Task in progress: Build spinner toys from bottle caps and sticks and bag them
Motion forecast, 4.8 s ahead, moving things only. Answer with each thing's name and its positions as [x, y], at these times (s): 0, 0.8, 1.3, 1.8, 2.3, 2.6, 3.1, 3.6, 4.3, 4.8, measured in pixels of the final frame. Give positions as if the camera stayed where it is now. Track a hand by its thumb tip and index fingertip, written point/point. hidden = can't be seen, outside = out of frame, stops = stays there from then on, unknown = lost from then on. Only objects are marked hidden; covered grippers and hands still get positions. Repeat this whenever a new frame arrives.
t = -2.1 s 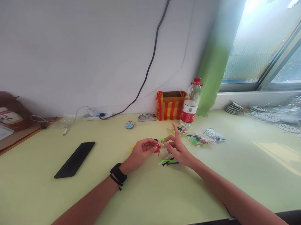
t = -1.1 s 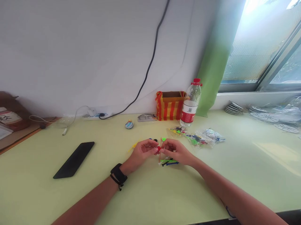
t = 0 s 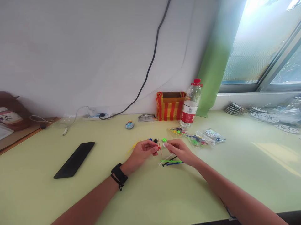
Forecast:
red spinner toy: [158, 148] [158, 149] [158, 149] [158, 148] [156, 146] [153, 140] [149, 137] [148, 147] [138, 143] [138, 143]
white cap: [164, 145] [164, 145] [164, 145] [164, 145] [164, 145] [164, 145] [164, 145] [164, 145] [163, 149] [159, 150]
white stick: [164, 161] [164, 161] [164, 161] [164, 161] [164, 161] [164, 161] [163, 159] [160, 145] [160, 145] [158, 147]
left hand: [158, 148]/[157, 148] [159, 148]/[159, 149] [159, 148]/[159, 148] [159, 148]/[159, 148] [158, 146]/[158, 146] [152, 140]/[154, 137] [152, 142]/[152, 136] [152, 148]/[155, 147] [159, 153]/[161, 148] [163, 153]/[163, 149]
right hand: [164, 144]/[174, 153] [163, 150]/[165, 130] [163, 147]/[169, 151] [163, 149]/[161, 135] [166, 142]/[174, 154] [165, 148]/[170, 154] [167, 156]/[167, 158] [169, 144]/[169, 147] [165, 150]/[165, 150] [162, 152]/[159, 151]

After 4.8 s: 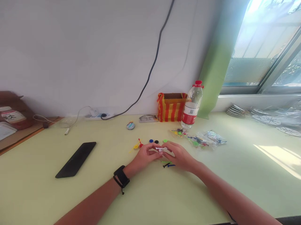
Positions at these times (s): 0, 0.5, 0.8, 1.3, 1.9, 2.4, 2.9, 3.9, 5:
white cap: [160, 151] [159, 148] [160, 148] [159, 150] [159, 151] [157, 146] [149, 136] hidden [138, 144]
white stick: [159, 148] [160, 145] [157, 150] [156, 151] [160, 153] [157, 149] [148, 136] [152, 149] [141, 142]
left hand: [164, 154]/[164, 150] [162, 153]/[159, 147] [163, 153]/[160, 148] [162, 152]/[163, 150] [161, 149]/[161, 147] [157, 144]/[157, 142] [148, 135]/[149, 136] [151, 149]/[156, 142] [155, 151]/[156, 141]
right hand: [163, 153]/[160, 152] [167, 145]/[167, 150] [165, 149]/[163, 148] [165, 151]/[162, 150] [166, 146]/[164, 141] [167, 143]/[173, 156] [168, 147]/[164, 144] [173, 163]/[173, 163] [179, 168]/[178, 168]

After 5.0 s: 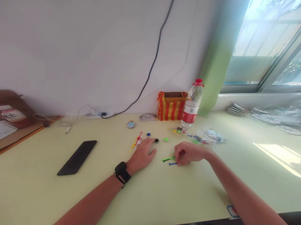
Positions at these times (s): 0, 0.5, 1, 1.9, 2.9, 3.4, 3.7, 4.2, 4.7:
blue cap: [149, 134] [153, 141] [157, 149] [160, 146] [159, 148] [163, 150] [166, 153] [166, 150] [164, 147]
blue stick: [174, 164] [167, 149] [167, 145] [161, 144] [156, 150] [159, 151] [163, 154] [163, 152] [163, 148]
green stick: [168, 159] [166, 150] [168, 142] hidden hidden [167, 145] [167, 147] [169, 146] [170, 147]
black stick: [169, 159] [166, 147] [167, 143] hidden [166, 143] [167, 143] [166, 143] [168, 143] [169, 144]
left hand: [156, 150]/[157, 139] [154, 147]/[155, 138] [159, 150]/[163, 148] [163, 152]/[163, 145] [164, 151]/[164, 148] [165, 152]/[164, 151] [163, 151]/[164, 150] [162, 148]/[163, 148] [161, 147]/[162, 144]
right hand: [179, 166]/[178, 166] [171, 152]/[175, 152] [171, 147]/[175, 149] [166, 145]/[163, 147] [167, 152]/[165, 155] [169, 151]/[166, 152] [170, 149]/[167, 147] [169, 153]/[166, 142] [169, 150]/[178, 159]

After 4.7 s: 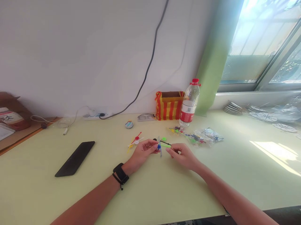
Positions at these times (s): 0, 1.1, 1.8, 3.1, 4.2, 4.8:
blue cap: [159, 147] [147, 145] hidden hidden [138, 146] [138, 146]
blue stick: [160, 148] [147, 145] [149, 149] [134, 150] stops
green cap: [164, 139] [164, 139] [164, 139] [164, 139] [156, 149] [160, 151]
green stick: [166, 146] hidden hidden [170, 143] [167, 150] [159, 153]
left hand: [159, 146]/[159, 144] [155, 143]/[151, 143] [149, 142]/[151, 141] [162, 157]/[162, 143] [157, 152]/[157, 149] [165, 158]/[166, 151]
right hand: [167, 149]/[175, 158] [174, 150]/[172, 152] [175, 149]/[174, 150] [175, 143]/[172, 143] [169, 152]/[167, 151] [165, 151]/[164, 152]

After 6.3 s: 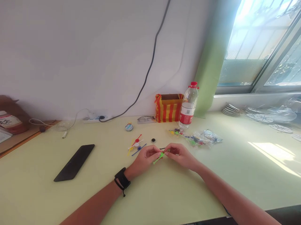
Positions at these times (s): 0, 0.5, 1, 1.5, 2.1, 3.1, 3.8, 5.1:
green cap: [162, 154] [161, 150] [160, 151] [162, 152] [159, 160] [142, 146] stops
green stick: [159, 157] [161, 154] [159, 154] [162, 156] [159, 165] [140, 149] stops
black cap: [153, 140] [153, 140] [153, 140] [153, 140] [153, 140] [153, 140] [155, 143] [157, 153]
black stick: [163, 149] [166, 147] [164, 149] [163, 148] [167, 147] [170, 151] [169, 144] [165, 152]
left hand: [163, 154]/[163, 155] [160, 151]/[160, 149] [160, 151]/[160, 150] [162, 153]/[161, 153] [159, 154]/[160, 148] [163, 160]/[166, 157] [158, 155]/[160, 145] [163, 156]/[163, 152]
right hand: [165, 153]/[165, 155] [167, 152]/[171, 131] [166, 155]/[162, 145] [164, 154]/[168, 157] [165, 157]/[164, 159] [173, 151]/[171, 153] [173, 147]/[173, 149] [169, 154]/[164, 154]

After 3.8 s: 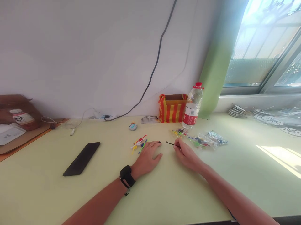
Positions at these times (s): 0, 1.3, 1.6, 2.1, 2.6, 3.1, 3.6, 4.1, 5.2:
black cap: [159, 142] [161, 152] [163, 153] [162, 153] [163, 154] [162, 153] stops
black stick: [172, 144] [168, 152] [162, 156] [160, 155] [160, 156] [160, 156] [160, 156] [159, 156] [159, 153]
left hand: [161, 155]/[163, 145] [166, 156]/[166, 152] [168, 157]/[170, 153] [166, 156]/[169, 154] [167, 158]/[170, 153] [167, 157]/[168, 154] [166, 157]/[168, 154] [166, 157]/[167, 154] [165, 155]/[167, 152]
right hand: [176, 148]/[177, 149] [172, 154]/[168, 154] [170, 156]/[166, 157] [169, 155]/[166, 154] [168, 155]/[166, 154] [169, 154]/[167, 153] [169, 154]/[167, 154] [169, 155]/[166, 154] [169, 152]/[168, 152]

